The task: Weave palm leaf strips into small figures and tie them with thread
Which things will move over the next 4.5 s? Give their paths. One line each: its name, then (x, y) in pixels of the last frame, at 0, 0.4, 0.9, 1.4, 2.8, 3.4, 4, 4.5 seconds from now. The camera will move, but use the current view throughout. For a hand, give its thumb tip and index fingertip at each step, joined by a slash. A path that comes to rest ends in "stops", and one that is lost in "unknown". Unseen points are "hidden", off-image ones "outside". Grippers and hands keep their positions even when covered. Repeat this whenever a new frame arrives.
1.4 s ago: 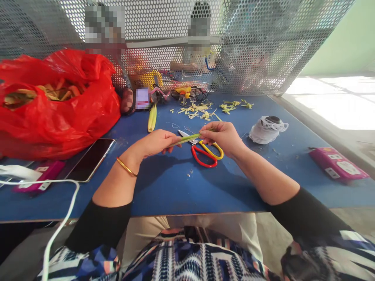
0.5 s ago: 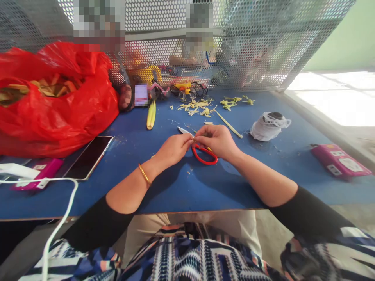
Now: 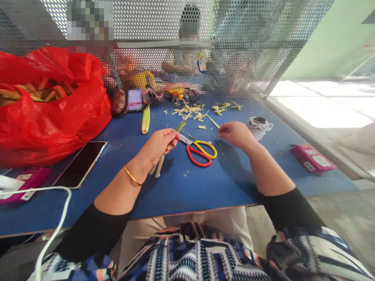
bundle of green palm leaf strips: (168, 146) (170, 155) (171, 159) (173, 160) (167, 159) (159, 151) stops
red and yellow handled scissors: (196, 148) (196, 148) (196, 148) (196, 148) (196, 148) (192, 148) (239, 163) (230, 152)
white thread spool: (258, 127) (258, 127) (258, 127) (258, 127) (239, 128) (246, 129) stops
single pale palm leaf strip: (215, 123) (216, 126) (207, 118) stops
length of thin white thread: hidden hidden hidden hidden (216, 133) (188, 136) stops
left hand: (176, 134)/(179, 140) (181, 138)/(182, 142) (184, 141)/(185, 145) (185, 143)/(186, 147) (180, 142)/(180, 144) (170, 133)/(171, 137) stops
right hand: (220, 133)/(219, 133) (231, 133)/(228, 136) (222, 132)/(220, 134) (227, 134)/(224, 135) (232, 126)/(241, 119) (203, 156)/(200, 151) (231, 158)/(228, 165) (222, 142)/(221, 153)

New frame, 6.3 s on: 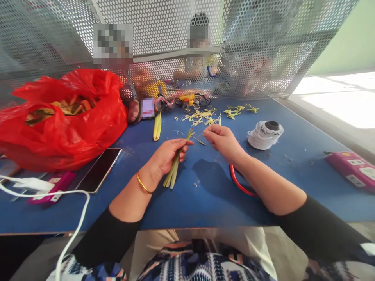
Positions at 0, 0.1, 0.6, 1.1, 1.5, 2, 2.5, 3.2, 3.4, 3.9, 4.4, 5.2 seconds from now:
bundle of green palm leaf strips: (177, 160) (177, 160) (176, 158) (172, 149) (178, 155) (170, 150) (171, 156) (173, 148) (172, 147) (171, 147) (170, 153) (175, 157)
length of thin white thread: (198, 137) (199, 136) (199, 144) (190, 144) (199, 144) (187, 143) (189, 150) (187, 144) (187, 144) (188, 142) (188, 146) (192, 149)
left hand: (189, 142)/(192, 145) (192, 143)/(194, 147) (193, 154)/(194, 162) (183, 137)/(186, 144) (196, 151)/(197, 160) (186, 141)/(186, 150) (188, 149)/(190, 154) (186, 138)/(187, 143) (187, 138)/(187, 142) (185, 137)/(186, 141) (187, 145)/(190, 149) (193, 157)/(194, 163)
right hand: (202, 132)/(206, 137) (204, 131)/(206, 136) (204, 137)/(206, 142) (194, 150)/(195, 155) (200, 139)/(205, 145) (190, 150)/(192, 159) (191, 150)/(195, 157) (188, 146)/(192, 152) (190, 149)/(192, 156) (191, 147)/(193, 154) (189, 148)/(195, 157) (192, 142)/(196, 149)

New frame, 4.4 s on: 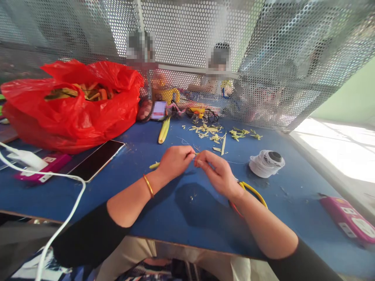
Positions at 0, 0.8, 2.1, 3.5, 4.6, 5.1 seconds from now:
bundle of green palm leaf strips: (174, 159) (178, 164) (180, 170) (181, 177) (181, 191) (181, 192)
length of thin white thread: (195, 157) (198, 160) (198, 154) (198, 157) (193, 165) (189, 166)
left hand: (192, 155)/(193, 160) (195, 168)/(196, 175) (201, 150)/(197, 155) (201, 155)/(198, 158) (190, 167)/(190, 172) (184, 168)/(181, 170)
right hand: (197, 160)/(201, 169) (201, 154)/(203, 161) (204, 150)/(204, 157) (199, 157)/(200, 166) (197, 164)/(196, 168) (196, 166)/(197, 173)

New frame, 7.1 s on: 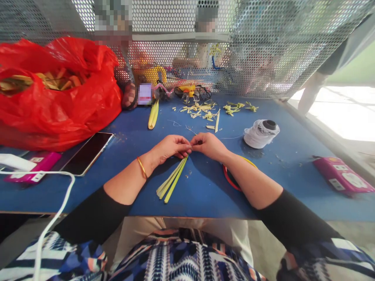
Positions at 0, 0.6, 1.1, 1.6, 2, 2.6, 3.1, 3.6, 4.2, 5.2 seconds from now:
bundle of green palm leaf strips: (176, 175) (174, 171) (176, 172) (170, 166) (172, 166) (172, 162) (172, 163) (171, 163) (169, 168) (168, 172)
length of thin white thread: (191, 147) (190, 147) (190, 145) (189, 142) (190, 142) (191, 140) (184, 139) (187, 142) (189, 141) (191, 143)
left hand: (195, 149)/(189, 148) (193, 148)/(188, 144) (189, 148)/(187, 146) (185, 144)/(188, 144) (186, 142)/(189, 145) (186, 139)/(188, 142) (178, 139)/(180, 143) (184, 136)/(184, 139) (189, 142)/(187, 146) (190, 145)/(189, 151)
right hand: (190, 149)/(191, 150) (190, 152)/(194, 154) (194, 147)/(186, 145) (193, 145)/(187, 142) (192, 147)/(188, 147) (195, 144)/(194, 144) (196, 146)/(196, 148) (193, 147)/(192, 147) stops

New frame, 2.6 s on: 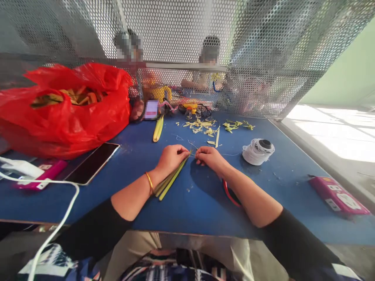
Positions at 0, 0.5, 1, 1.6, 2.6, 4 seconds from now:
bundle of green palm leaf strips: (173, 175) (173, 176) (173, 176) (170, 181) stops
left hand: (188, 153)/(189, 156) (180, 153)/(182, 156) (185, 150)/(186, 153) (190, 156)/(189, 160) (191, 159)/(190, 165) (193, 155)/(193, 163)
right hand: (196, 158)/(195, 158) (197, 160)/(197, 162) (194, 161)/(194, 161) (196, 159)/(195, 160) (194, 158)/(194, 159) (194, 160)/(187, 159)

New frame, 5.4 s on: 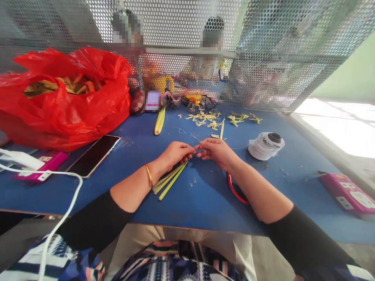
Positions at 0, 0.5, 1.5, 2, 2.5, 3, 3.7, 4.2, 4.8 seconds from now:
left hand: (195, 150)/(195, 155) (198, 149)/(191, 150) (197, 152)/(193, 151) (196, 149)/(193, 149) (197, 151)/(193, 151) (198, 153)/(196, 153) (202, 149)/(195, 154) (200, 147)/(195, 151) (192, 142)/(192, 146)
right hand: (198, 143)/(200, 147) (197, 145)/(197, 149) (199, 142)/(199, 141) (197, 148)/(198, 152) (198, 145)/(199, 148) (197, 141)/(200, 146) (199, 139)/(202, 142) (194, 151)/(198, 155) (199, 139)/(201, 147)

